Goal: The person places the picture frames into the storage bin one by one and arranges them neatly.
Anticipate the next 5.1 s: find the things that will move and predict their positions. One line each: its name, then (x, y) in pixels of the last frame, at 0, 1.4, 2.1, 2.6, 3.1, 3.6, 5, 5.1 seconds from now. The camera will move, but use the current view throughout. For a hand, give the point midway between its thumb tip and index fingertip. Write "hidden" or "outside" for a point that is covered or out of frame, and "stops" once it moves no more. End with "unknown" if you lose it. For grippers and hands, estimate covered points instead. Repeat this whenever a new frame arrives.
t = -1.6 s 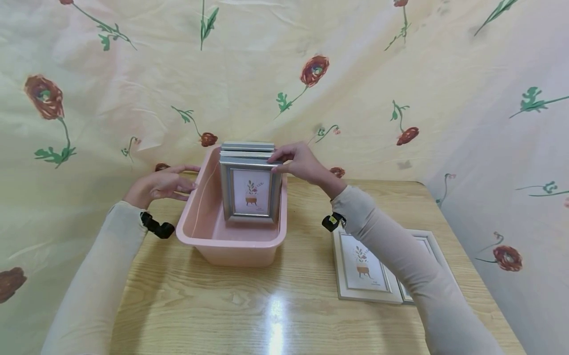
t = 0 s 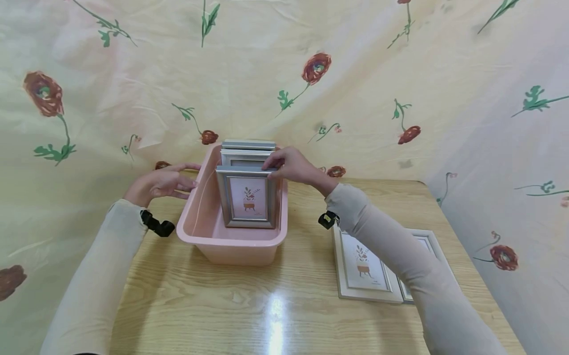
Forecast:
right hand: (275, 173) (279, 169) (279, 168) (279, 167) (279, 167) (281, 165) (332, 190) (338, 196)

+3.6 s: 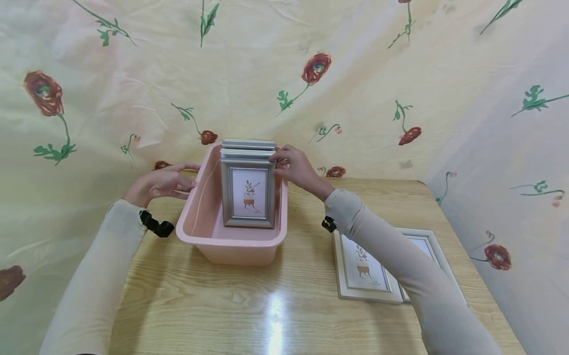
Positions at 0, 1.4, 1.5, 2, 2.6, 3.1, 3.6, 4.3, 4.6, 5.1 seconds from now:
cream picture frame: (364, 263) (364, 263) (364, 263) (364, 263) (364, 263) (364, 263) (364, 263) (361, 261) (358, 255) (357, 252)
right hand: (280, 166) (332, 192) (338, 198) (365, 219) (377, 230) (378, 235) (377, 235) (371, 231) (370, 223) (373, 218)

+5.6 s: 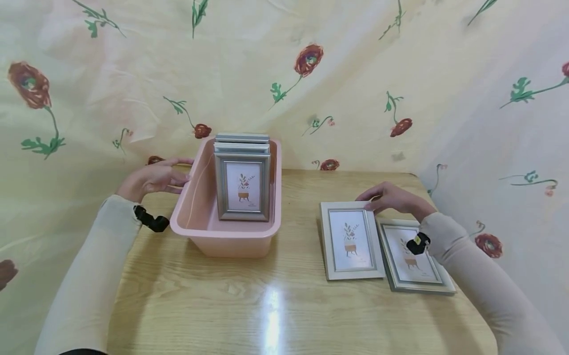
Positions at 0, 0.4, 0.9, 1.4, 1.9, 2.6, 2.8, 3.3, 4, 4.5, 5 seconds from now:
cream picture frame: (350, 240) (350, 240) (342, 224) (337, 215) (336, 207) (333, 189) (332, 182) (324, 160) (307, 140) (275, 141) (255, 148)
right hand: (370, 206) (371, 203) (369, 191) (368, 183) (370, 176) (369, 157) (369, 149) (364, 125) (350, 101) (317, 101) (295, 108)

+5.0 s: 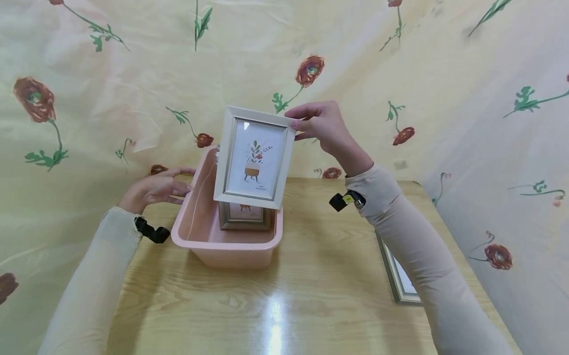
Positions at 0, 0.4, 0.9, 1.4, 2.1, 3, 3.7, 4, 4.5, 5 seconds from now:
cream picture frame: (255, 158) (249, 168) (249, 180) (248, 192) (247, 201) (247, 204) stops
right hand: (296, 118) (287, 129) (285, 147) (280, 161) (279, 175) (277, 177) (275, 179) (275, 179) (282, 176) (308, 180)

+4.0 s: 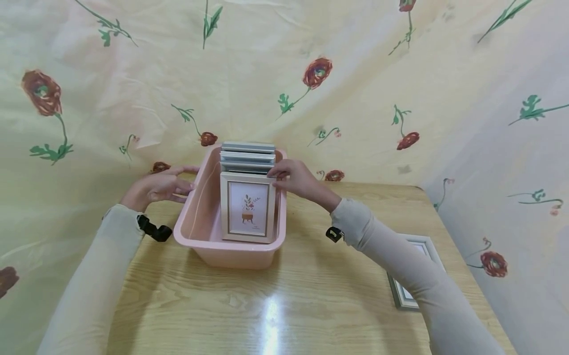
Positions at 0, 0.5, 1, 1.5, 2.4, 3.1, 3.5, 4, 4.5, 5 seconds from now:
pale gold beveled picture frame: (406, 288) (406, 288) (406, 288) (406, 288) (406, 288) (421, 275) (419, 276) (399, 263) (386, 254) (365, 206)
right hand: (279, 180) (286, 177) (312, 182) (372, 203) (423, 239) (426, 242) (425, 240) (413, 229) (412, 210) (400, 166)

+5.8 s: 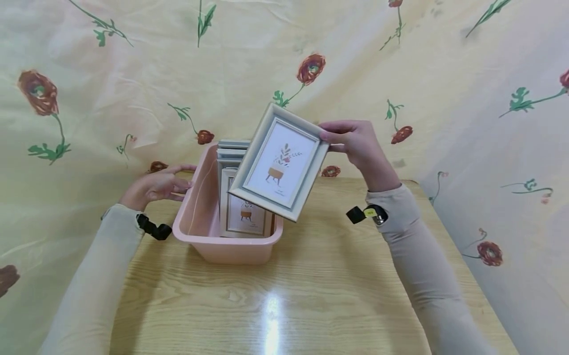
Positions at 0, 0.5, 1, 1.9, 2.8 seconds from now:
pale gold beveled picture frame: (280, 162) (263, 167) (254, 168) (244, 200) (243, 211)
right hand: (328, 129) (307, 134) (297, 139) (275, 169) (271, 184)

